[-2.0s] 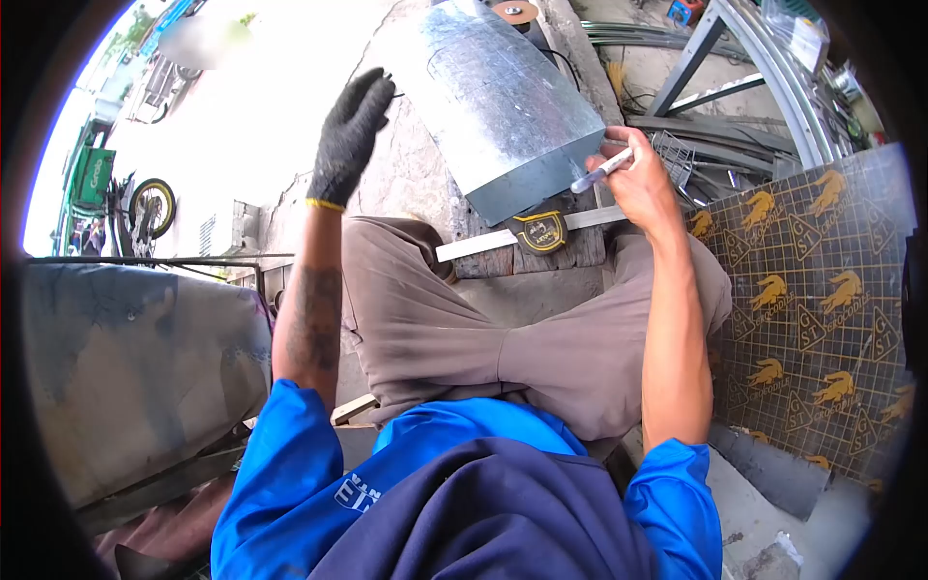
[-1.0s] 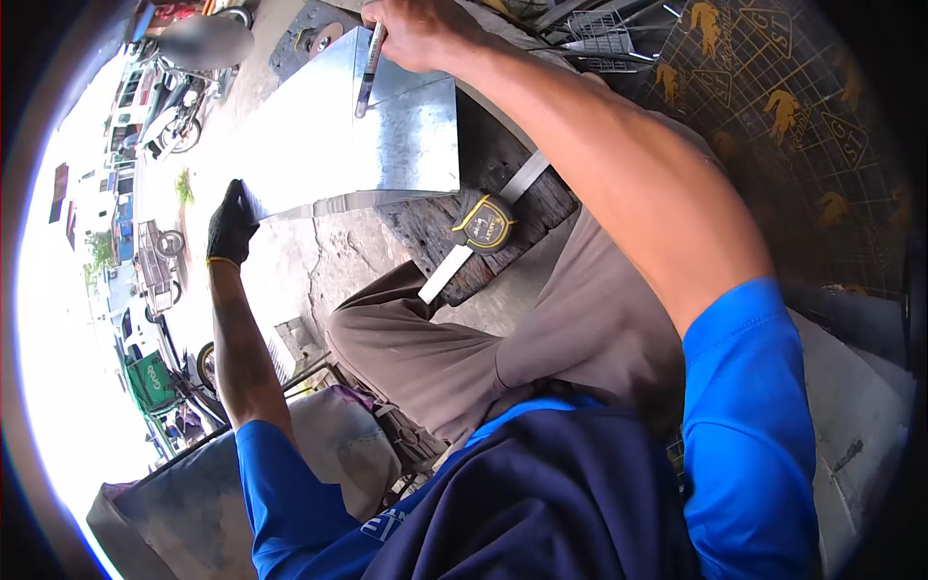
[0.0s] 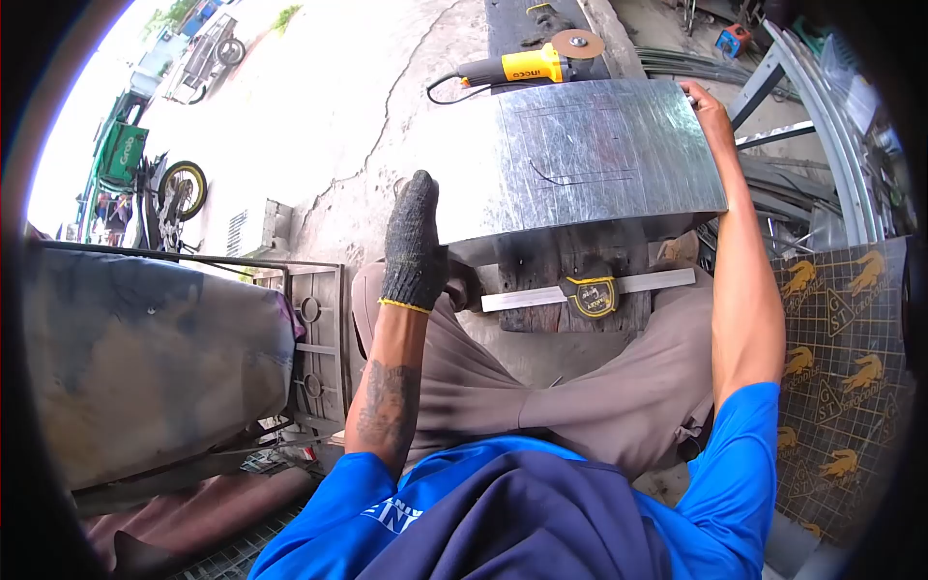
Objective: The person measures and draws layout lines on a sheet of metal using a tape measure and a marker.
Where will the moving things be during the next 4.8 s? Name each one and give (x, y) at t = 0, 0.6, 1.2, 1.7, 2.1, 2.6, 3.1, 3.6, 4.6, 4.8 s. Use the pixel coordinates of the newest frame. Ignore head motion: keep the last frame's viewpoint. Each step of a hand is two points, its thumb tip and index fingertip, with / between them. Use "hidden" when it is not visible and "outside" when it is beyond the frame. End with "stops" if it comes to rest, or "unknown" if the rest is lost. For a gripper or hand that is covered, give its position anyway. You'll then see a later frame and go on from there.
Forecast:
galvanized sheet metal box: (573, 162) (531, 160) stops
white marker pen: (690, 99) (799, 123) (633, 109) (618, 101) stops
left hand: (440, 210)/(425, 177) (386, 66)/(399, 75) (448, 81)/(471, 106) (445, 80)/(469, 102) (445, 80)/(468, 105) (445, 81)/(468, 106) stops
right hand: (671, 104)/(667, 84) (793, 86)/(769, 85) (567, 73)/(586, 83) (563, 68)/(586, 86) (561, 69)/(583, 88) (566, 81)/(579, 103) stops

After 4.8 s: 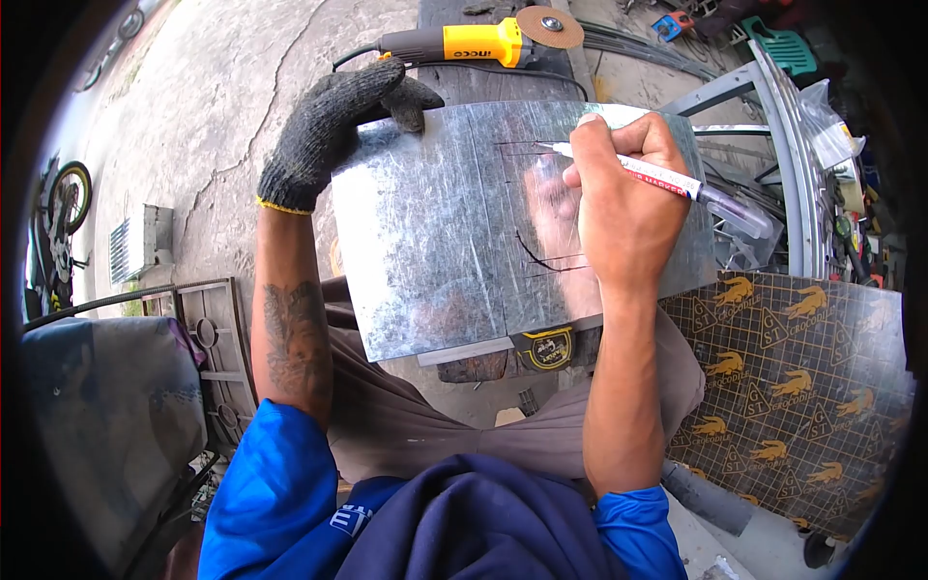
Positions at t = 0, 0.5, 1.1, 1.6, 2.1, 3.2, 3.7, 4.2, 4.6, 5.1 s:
galvanized sheet metal box: (513, 225) (513, 225) (513, 225) (513, 225) (513, 225) (513, 225) (513, 225) (548, 230) (625, 223) (751, 251)
white marker pen: (654, 175) (652, 175) (649, 174) (643, 181) (642, 178) (640, 180) (659, 177) (739, 197) (766, 237) (637, 363)
left hand: (382, 73)/(401, 119) (381, 68)/(403, 118) (389, 72)/(409, 117) (391, 78)/(419, 106) (390, 70)/(417, 111) (398, 87)/(418, 112) (387, 75)/(425, 95) (358, 237)/(339, 205) (321, 37)/(329, 79) unknown
right hand: (582, 120)/(598, 162) (579, 122)/(594, 161) (568, 124)/(588, 167) (560, 131)/(582, 174) (558, 132)/(585, 176) (551, 151)/(584, 188) (602, 129)/(610, 174) (706, 164)/(687, 167) (737, 190)/(717, 188) (629, 318)/(599, 295)

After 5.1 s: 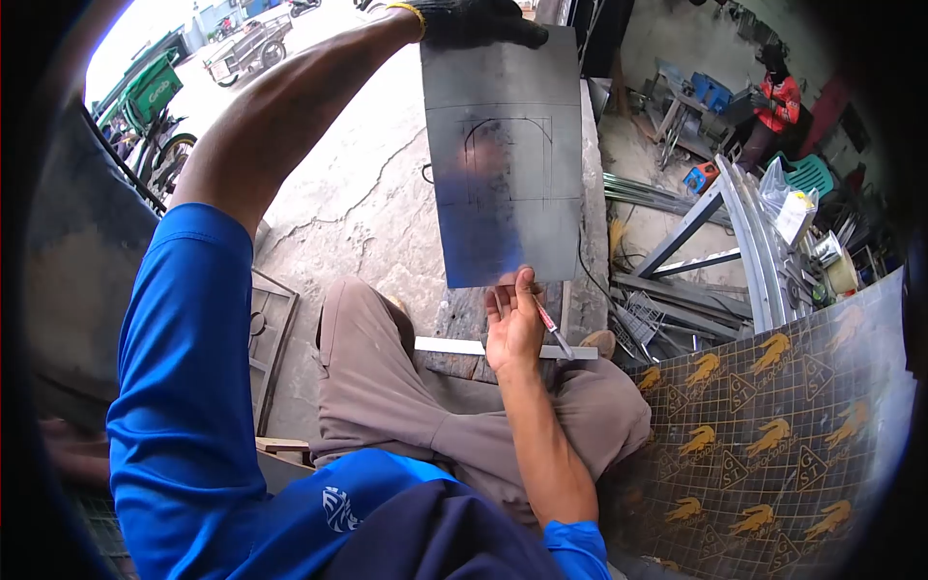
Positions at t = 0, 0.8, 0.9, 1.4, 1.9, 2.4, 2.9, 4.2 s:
galvanized sheet metal box: (505, 162) (506, 194) (506, 191) (491, 193) (493, 196) (505, 187) stops
white marker pen: (551, 326) (524, 336) (523, 336) (516, 337) (567, 297) (504, 253) stops
left hand: (553, 40)/(508, 40) (567, 96)/(523, 80) (566, 96)/(523, 80) (555, 100)/(516, 88) (550, 106)/(513, 91) (538, 108)/(534, 97) (558, 108)/(508, 102) (554, 109)/(509, 104)
right hand: (531, 273)/(524, 274) (501, 293)/(497, 297) (500, 293)/(496, 297) (495, 297)/(488, 308) (579, 242)/(587, 235) (502, 212)/(514, 217) stops

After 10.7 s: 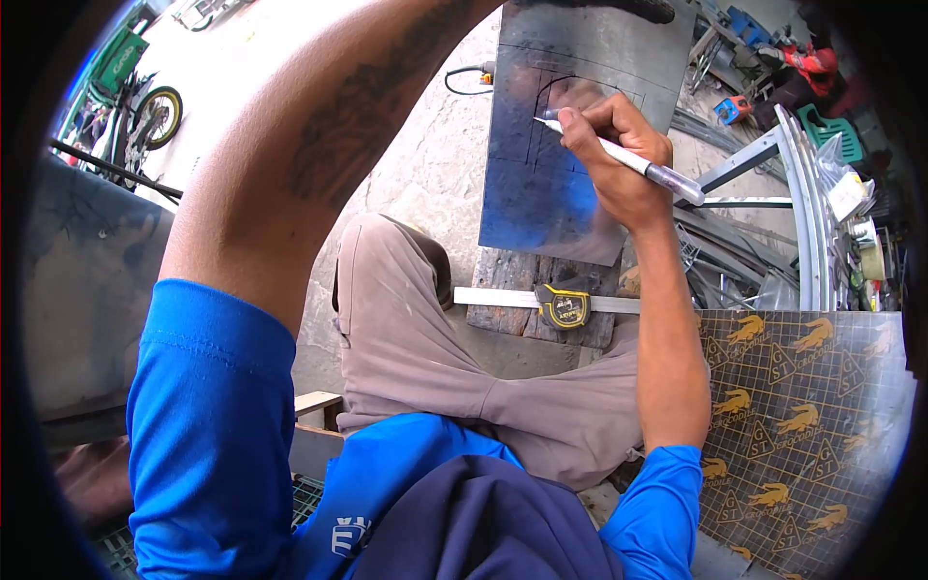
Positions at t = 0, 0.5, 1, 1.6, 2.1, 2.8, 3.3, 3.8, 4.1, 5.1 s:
galvanized sheet metal box: (573, 128) (577, 130) (578, 133) (581, 137) (580, 150) (597, 148) (574, 132) (589, 137) (596, 166) (589, 161)
white marker pen: (624, 157) (683, 164) (713, 207) (729, 235) (722, 232) (708, 223) (699, 226) (658, 207) (662, 228) hidden
right hand: (563, 115)/(579, 128) (619, 108)/(610, 119) unknown

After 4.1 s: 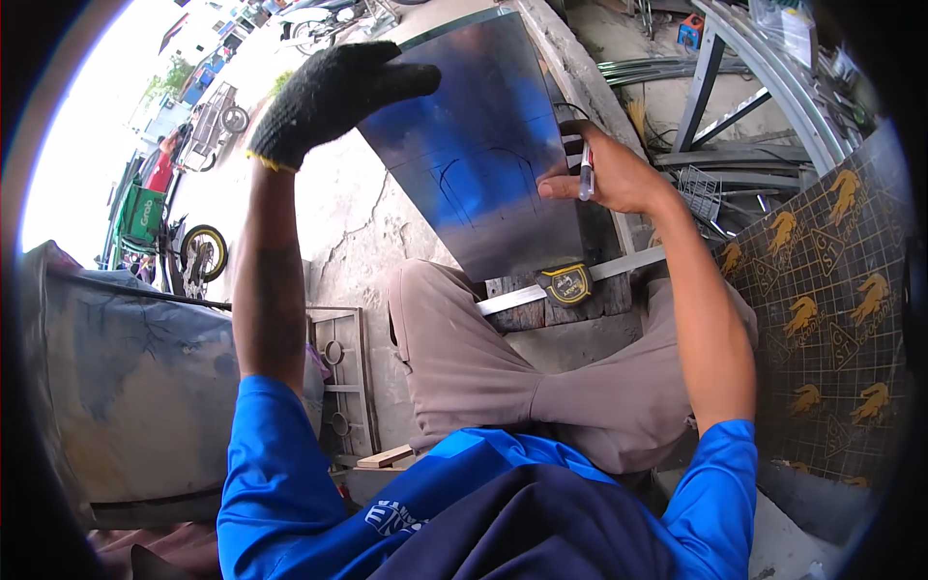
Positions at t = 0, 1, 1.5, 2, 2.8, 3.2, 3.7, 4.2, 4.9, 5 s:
galvanized sheet metal box: (481, 157) (480, 156) (506, 196) (505, 124) (509, 146) (486, 145) (482, 129) stops
white marker pen: (586, 171) hidden hidden (636, 255) (615, 202) (620, 203) (614, 196) (606, 199) (535, 206) (501, 225)
left hand: (417, 87)/(412, 71) (403, 241)/(359, 238) (430, 300)/(379, 295) (482, 197)/(425, 191) (462, 71)/(442, 67) (433, 30)/(403, 68) (418, 6)/(404, 35) (416, 9)/(404, 32) (414, 12)/(400, 40) (414, 13)/(400, 40)
right hand: (541, 191)/(556, 138) (626, 235)/(603, 187) (629, 217)/(606, 218) (605, 263)/(614, 196) (585, 200)/(600, 171) (584, 193)/(594, 163) (586, 183)/(589, 164) (577, 188)/(581, 168) (511, 206)/(498, 160) (486, 234)/(465, 192)

